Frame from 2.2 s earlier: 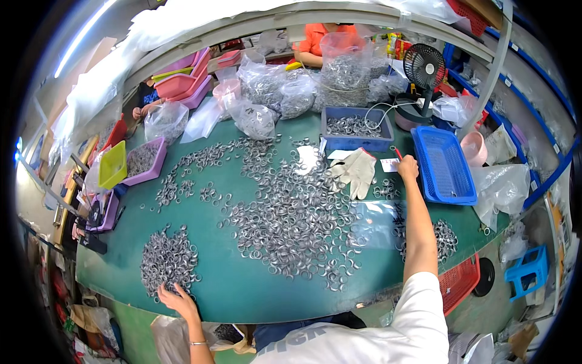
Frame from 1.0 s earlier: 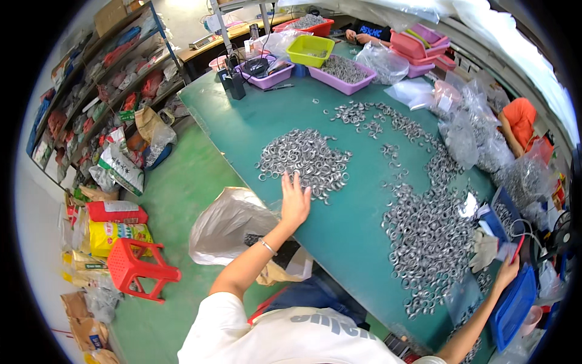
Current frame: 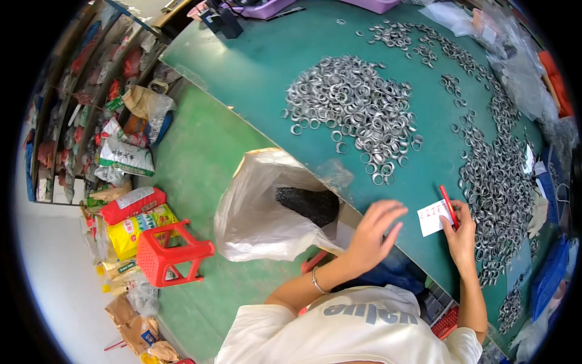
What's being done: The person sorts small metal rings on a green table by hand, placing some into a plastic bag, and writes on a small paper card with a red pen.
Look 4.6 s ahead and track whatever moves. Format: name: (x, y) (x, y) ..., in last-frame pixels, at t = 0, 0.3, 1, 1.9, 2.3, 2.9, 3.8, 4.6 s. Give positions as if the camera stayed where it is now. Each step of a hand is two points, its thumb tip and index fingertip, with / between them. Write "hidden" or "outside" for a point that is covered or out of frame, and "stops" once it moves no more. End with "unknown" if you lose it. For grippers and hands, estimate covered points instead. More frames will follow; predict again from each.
red pen: (449, 207) (467, 222) (474, 244) (462, 249) (462, 249) (463, 250) (472, 261) (542, 265)
small white paper card: (434, 217) (430, 218) (426, 219) (425, 220) (425, 220) (425, 219) (427, 219) (546, 237)
left hand: (397, 226)/(404, 209) (412, 257)/(426, 243) (420, 249)/(431, 232) (422, 248)/(432, 232) (422, 248)/(431, 233) (422, 247)/(432, 231) (418, 229)/(427, 197) (424, 223)/(434, 205)
right hand: (442, 218)/(449, 204) (453, 218)/(458, 211) (461, 217)/(457, 214) (445, 220)/(446, 226) (445, 221)/(446, 226) (445, 222)/(446, 228) (465, 224)/(456, 217) (545, 242)/(542, 240)

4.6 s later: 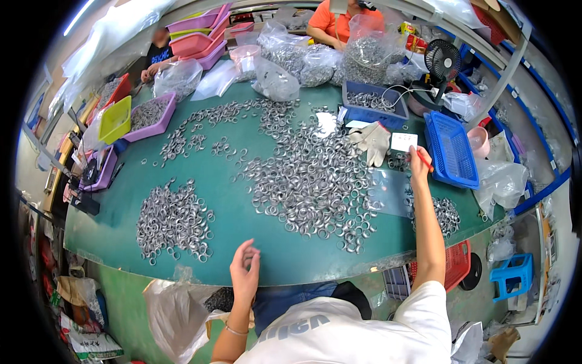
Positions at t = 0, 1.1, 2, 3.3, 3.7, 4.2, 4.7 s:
red pen: (424, 160) (400, 151) stops
small metal ring: hidden hidden hidden (234, 226) (231, 243) (246, 235) (230, 250)
left hand: (257, 257)/(251, 241) (209, 243)/(182, 237) (241, 304)/(231, 296) (263, 315)/(263, 310) stops
right hand: (406, 146)/(404, 148) (239, 203)/(230, 188) (239, 235)/(235, 227) (235, 232)/(236, 227) (234, 247)/(234, 242) (247, 240)/(248, 235) (233, 255)/(232, 250)

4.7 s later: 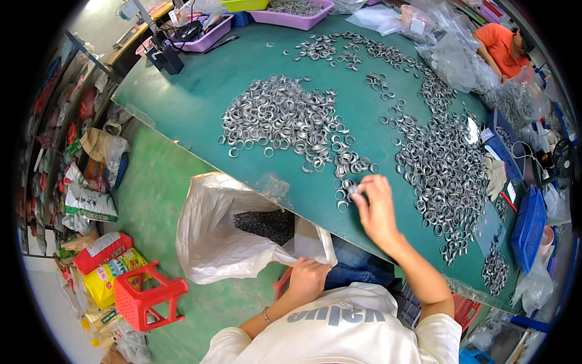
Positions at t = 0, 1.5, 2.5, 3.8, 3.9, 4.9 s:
small metal ring: hidden (364, 168) (321, 216) hidden hidden hidden
right hand: (352, 198)/(357, 192) (358, 183)/(361, 175) (326, 221)/(327, 211) (310, 218)/(315, 209) (314, 213)/(319, 204) (310, 210)/(312, 204)

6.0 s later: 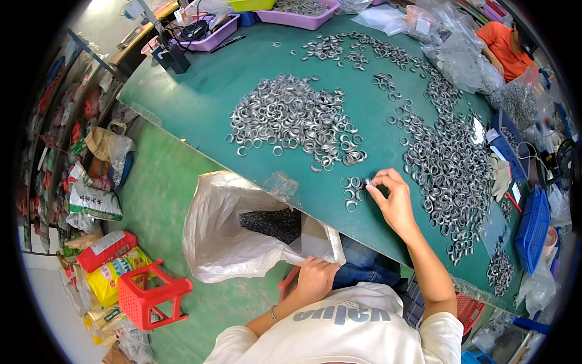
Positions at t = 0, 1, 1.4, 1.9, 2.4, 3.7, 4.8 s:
small metal ring: (367, 182) (362, 175) (362, 178) (358, 167) (335, 181) hidden hidden
right hand: (368, 191)/(373, 186) (371, 182)/(367, 176) (367, 187)/(367, 179) (359, 176)/(359, 168) (338, 188)/(342, 181) (358, 156)/(368, 149) (365, 154)/(369, 146)

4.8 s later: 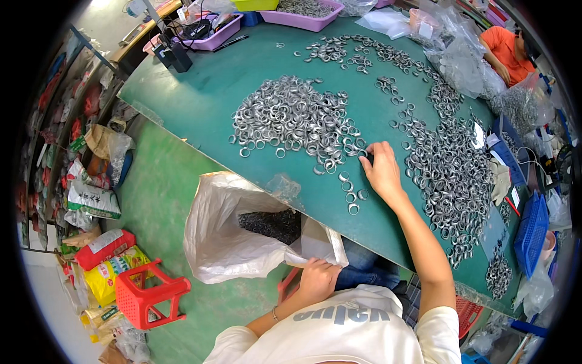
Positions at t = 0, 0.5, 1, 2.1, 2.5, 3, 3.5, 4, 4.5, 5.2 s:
small metal ring: (367, 156) (348, 166) hidden hidden hidden hidden hidden hidden hidden hidden
small metal ring: hidden hidden hidden hidden hidden (351, 154) (344, 157) (330, 181) hidden hidden
small metal ring: hidden hidden hidden hidden hidden hidden hidden hidden (353, 158) (293, 215)
right hand: (366, 157)/(370, 149) (353, 168)/(350, 160) (352, 156)/(354, 146) (338, 167)/(335, 152) (339, 167)/(337, 158) (350, 158)/(354, 156) (343, 161)/(346, 157) (335, 179)/(335, 178) (351, 165)/(354, 157) (300, 214)/(299, 206)

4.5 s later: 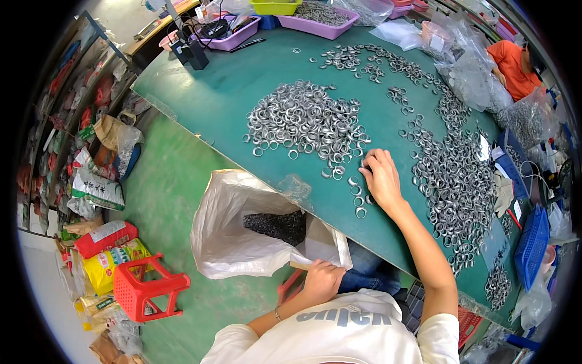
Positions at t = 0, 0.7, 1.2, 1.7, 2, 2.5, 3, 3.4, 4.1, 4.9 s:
small metal ring: (363, 164) (303, 215) hidden hidden hidden hidden hidden hidden hidden hidden
small metal ring: (326, 174) (326, 174) (328, 171) (298, 215) hidden hidden hidden hidden hidden hidden
small metal ring: hidden hidden hidden hidden (340, 161) (335, 167) (285, 218) hidden hidden hidden
right hand: (361, 170)/(364, 162) (310, 215)/(309, 206) (332, 178)/(336, 173) (308, 209)/(311, 201) (339, 167)/(341, 162) (340, 165)/(341, 161) (328, 180)/(332, 171) (343, 157)/(345, 152) (342, 156)/(346, 152) (347, 157)/(347, 151)

